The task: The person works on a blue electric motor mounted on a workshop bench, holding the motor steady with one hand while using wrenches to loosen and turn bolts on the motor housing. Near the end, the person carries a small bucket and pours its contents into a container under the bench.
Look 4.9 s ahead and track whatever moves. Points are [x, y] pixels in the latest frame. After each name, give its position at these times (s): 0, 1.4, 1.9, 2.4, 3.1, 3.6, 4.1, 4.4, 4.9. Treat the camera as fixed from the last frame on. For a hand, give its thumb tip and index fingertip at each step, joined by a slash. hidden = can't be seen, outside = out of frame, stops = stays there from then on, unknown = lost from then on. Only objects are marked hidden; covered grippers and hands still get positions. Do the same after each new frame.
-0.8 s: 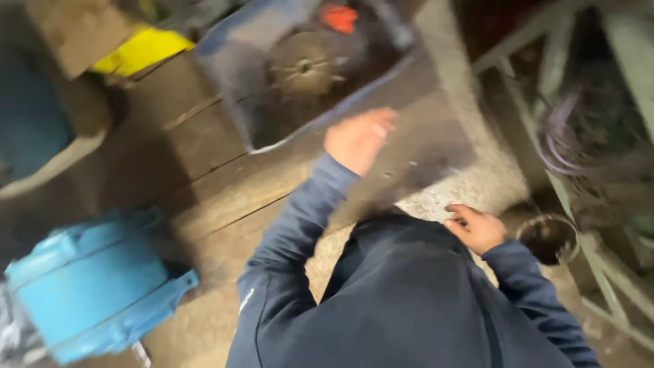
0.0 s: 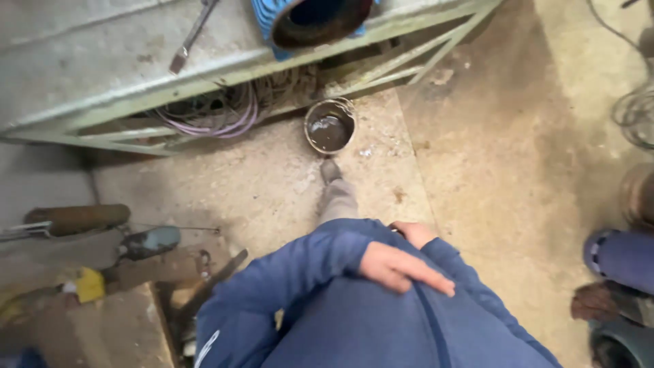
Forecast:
bunch of small metal bolts: hidden hidden [227, 61] [186, 53] [232, 97] [223, 102] [283, 161] [296, 154] [305, 159]
left hand: [401, 290]/[439, 288] [263, 74]/[266, 66] [222, 68]/[232, 50] [189, 64]/[185, 48] [231, 104]/[234, 88] [226, 112]/[228, 103] [281, 161]/[292, 158] [295, 156]/[305, 154] [308, 168]/[315, 165]
right hand: [396, 235]/[393, 226] [381, 220]/[387, 216] [369, 193]/[373, 192] [368, 204]/[371, 205] [363, 198]/[364, 196] [360, 190]/[361, 189] [349, 187]/[350, 185] [359, 209]/[360, 210] [368, 199]/[371, 193]

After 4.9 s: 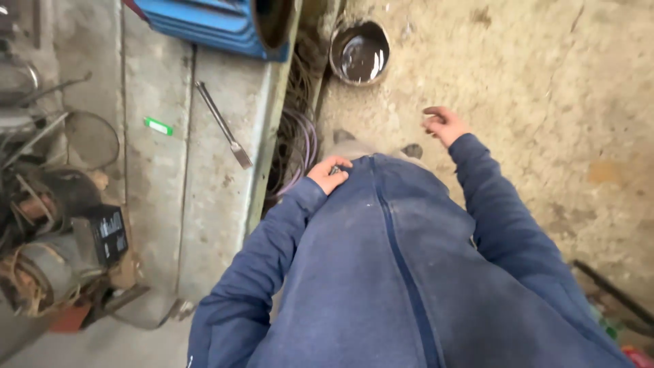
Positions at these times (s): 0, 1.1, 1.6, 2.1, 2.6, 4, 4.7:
bunch of small metal bolts: [336, 169] [394, 170] [404, 163] [402, 161] [405, 162] [396, 176] [434, 298]
left hand: [346, 174]/[350, 163] [399, 164]/[396, 160] [410, 157]/[405, 154] [410, 155]/[404, 152] [412, 153]/[406, 151] [404, 169]/[391, 164] [427, 298]/[416, 300]
right hand: [429, 122]/[425, 111] outside outside outside outside [398, 13]/outside [424, 33]/[433, 21]

